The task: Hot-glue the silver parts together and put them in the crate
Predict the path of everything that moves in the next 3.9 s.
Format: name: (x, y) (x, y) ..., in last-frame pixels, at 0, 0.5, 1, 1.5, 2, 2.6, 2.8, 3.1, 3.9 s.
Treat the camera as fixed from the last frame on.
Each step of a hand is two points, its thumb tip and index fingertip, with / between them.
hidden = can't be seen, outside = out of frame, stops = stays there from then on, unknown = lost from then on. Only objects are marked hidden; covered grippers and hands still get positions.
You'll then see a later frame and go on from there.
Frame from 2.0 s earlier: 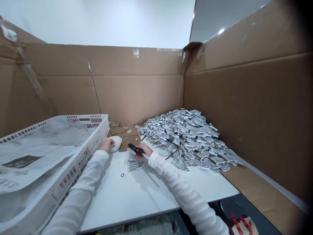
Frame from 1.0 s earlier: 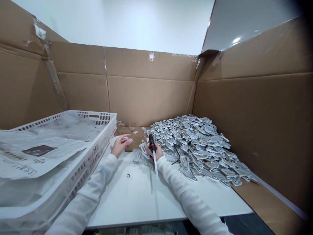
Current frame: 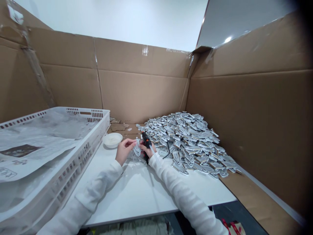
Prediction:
black hot glue gun: (146, 141) (147, 141) (144, 142) (142, 144) (143, 144) (145, 143) (147, 140) (145, 141) (141, 146)
flat silver part: (137, 148) (137, 147) (131, 143) (130, 144) (130, 144) (132, 144) (132, 144) (133, 145) (129, 142)
left hand: (137, 142)/(136, 142) (136, 143)/(132, 138) (133, 140)/(131, 140) (134, 140)/(132, 140) (134, 141)/(131, 141) (134, 142)/(132, 141) (134, 143)/(131, 142) (136, 145)/(133, 145) (132, 142)/(130, 143)
right hand: (139, 145)/(141, 144) (140, 144)/(141, 143) (140, 142)/(140, 146) (138, 144)/(140, 152) (138, 144)/(141, 152) (141, 142)/(142, 149) (143, 140)/(143, 147) (139, 145)/(142, 144) (138, 146)/(140, 152)

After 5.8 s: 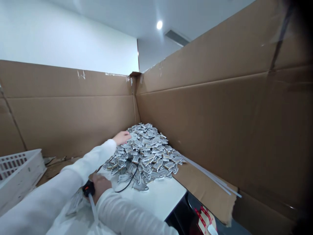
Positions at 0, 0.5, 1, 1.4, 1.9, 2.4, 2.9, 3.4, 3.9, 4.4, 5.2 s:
black hot glue gun: (89, 188) (95, 182) (101, 176) (105, 172) (102, 172) (102, 172) (100, 175) (99, 177) (98, 178) (97, 178) (93, 178)
clear plastic wrapper: hidden hidden hidden (79, 203) (73, 207) (74, 218) (70, 218) outside outside stops
left hand: (132, 138)/(130, 140) (141, 139)/(140, 136) (98, 151)/(100, 152) (72, 197)/(70, 203) (74, 188)/(74, 191) (74, 226)/(73, 223) (68, 204)/(69, 207) outside (42, 202)/(44, 202) (38, 202)/(42, 203) (83, 186)/(82, 190)

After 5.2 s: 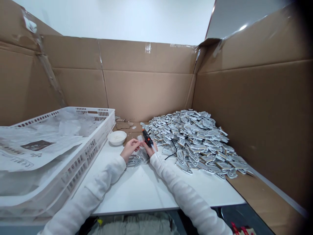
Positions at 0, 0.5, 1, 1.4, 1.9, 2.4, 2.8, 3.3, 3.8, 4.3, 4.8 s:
black hot glue gun: (148, 139) (151, 137) (147, 140) (148, 138) (146, 140) (148, 138) (145, 143) (143, 144) (144, 144) (150, 140) (149, 140)
flat silver part: (134, 161) (134, 161) (134, 161) (137, 144) (139, 146) (139, 143) (132, 139) (132, 139) (132, 139) (125, 138) (131, 143)
left hand: (142, 142)/(140, 144) (137, 138)/(135, 140) (131, 165)/(130, 158) (136, 143)/(134, 145) (138, 142)/(137, 145) (139, 142)/(136, 145) (136, 141)/(133, 140) (136, 140)/(135, 140) (135, 140)/(134, 139) (129, 138)/(125, 139) (133, 139)/(133, 141)
right hand: (142, 141)/(144, 143) (145, 139)/(145, 141) (141, 142)/(143, 144) (142, 141)/(145, 145) (141, 143)/(145, 144) (143, 141)/(148, 141) (141, 143)/(144, 147) (139, 145)/(143, 149) (140, 144)/(142, 148) (145, 139)/(147, 144) (146, 139)/(147, 144)

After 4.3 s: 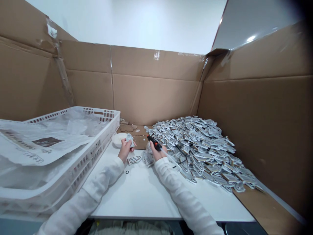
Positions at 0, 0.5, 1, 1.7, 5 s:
black hot glue gun: (155, 144) (154, 144) (148, 148) hidden hidden
flat silver part: (130, 140) (135, 146) (137, 146) (137, 146) hidden
left hand: (133, 140)/(130, 141) (138, 142)/(137, 144) (139, 143)/(139, 143) (138, 144)/(139, 144) (149, 140)/(154, 137)
right hand: (150, 142)/(151, 148) (150, 142)/(151, 148) (145, 146)/(146, 152) unknown

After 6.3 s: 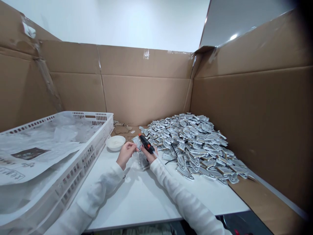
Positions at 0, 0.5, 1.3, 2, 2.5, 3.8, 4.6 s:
flat silver part: (137, 143) (136, 144) (131, 144) stops
left hand: (137, 144)/(136, 146) (138, 144)/(133, 147) (133, 142)/(132, 144) (135, 143)/(135, 143) (135, 143)/(136, 142) (132, 142)/(131, 141) (134, 143)/(133, 142)

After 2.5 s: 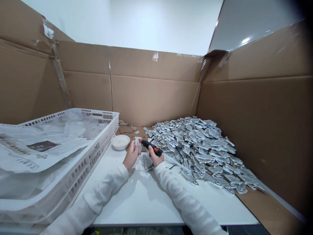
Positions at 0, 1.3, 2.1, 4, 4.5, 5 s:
black hot glue gun: (152, 148) hidden (150, 149) hidden (167, 141) (155, 145)
flat silver part: (138, 145) (135, 141) (137, 143) (197, 125) hidden hidden
left hand: (140, 143)/(141, 142) (137, 142)/(136, 141) (139, 143)/(138, 142) (200, 125)/(202, 123) unknown

